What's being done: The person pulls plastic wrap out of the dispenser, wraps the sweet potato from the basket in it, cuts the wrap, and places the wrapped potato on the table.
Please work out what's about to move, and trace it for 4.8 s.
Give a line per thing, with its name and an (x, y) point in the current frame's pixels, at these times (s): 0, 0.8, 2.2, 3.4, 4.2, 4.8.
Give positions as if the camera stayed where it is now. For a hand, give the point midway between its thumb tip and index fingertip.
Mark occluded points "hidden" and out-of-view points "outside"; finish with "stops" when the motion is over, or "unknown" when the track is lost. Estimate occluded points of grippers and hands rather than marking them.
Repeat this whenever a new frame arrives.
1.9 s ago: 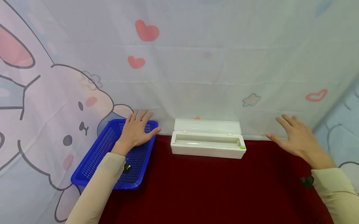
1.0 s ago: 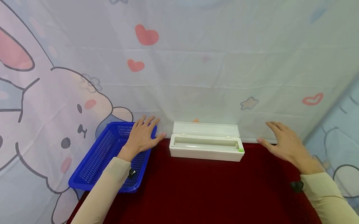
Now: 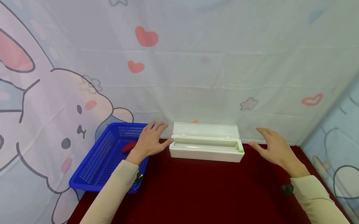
left hand: (170, 131) (175, 133) (177, 138) (177, 141) stops
right hand: (248, 134) (242, 137) (236, 140) (231, 145) (229, 148) (228, 147)

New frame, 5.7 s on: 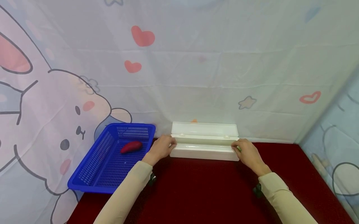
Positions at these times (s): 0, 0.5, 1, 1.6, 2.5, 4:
left hand: (175, 143) (175, 142) (175, 141) (175, 139) (175, 136) (173, 131)
right hand: (228, 145) (229, 144) (229, 144) (230, 142) (230, 140) (232, 136)

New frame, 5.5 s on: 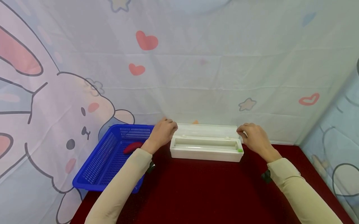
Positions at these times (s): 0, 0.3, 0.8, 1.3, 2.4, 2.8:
left hand: (175, 127) (175, 127) (175, 125) (176, 123) (175, 120) (175, 118)
right hand: (233, 132) (234, 132) (234, 130) (235, 127) (236, 124) (235, 121)

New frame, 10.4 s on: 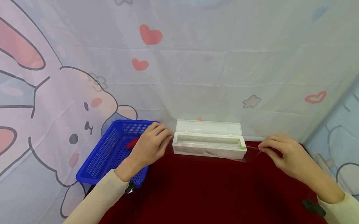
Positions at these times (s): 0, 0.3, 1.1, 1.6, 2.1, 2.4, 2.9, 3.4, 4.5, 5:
clear plastic wrap sheet: (211, 149) (210, 152) (209, 158) (209, 161) (209, 164) (209, 167) (210, 174) (210, 177) stops
left hand: (172, 135) (171, 141) (172, 152) (171, 158) (171, 163) (171, 167) (171, 177) (171, 184) (171, 190) (172, 191)
right hand: (254, 148) (254, 154) (252, 166) (250, 173) (248, 178) (246, 184) (243, 196) (242, 203) (240, 205) (239, 205)

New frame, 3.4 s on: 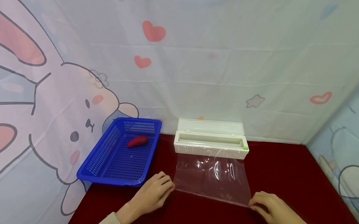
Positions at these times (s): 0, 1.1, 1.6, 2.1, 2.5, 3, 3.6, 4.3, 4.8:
left hand: (173, 184) (173, 189) (173, 190) (172, 192) (170, 192) (171, 189) (173, 187) (171, 190) (168, 191)
right hand: (243, 204) (242, 206) (241, 206) (241, 208) (240, 208) (239, 204) (242, 195) (239, 202) (239, 204)

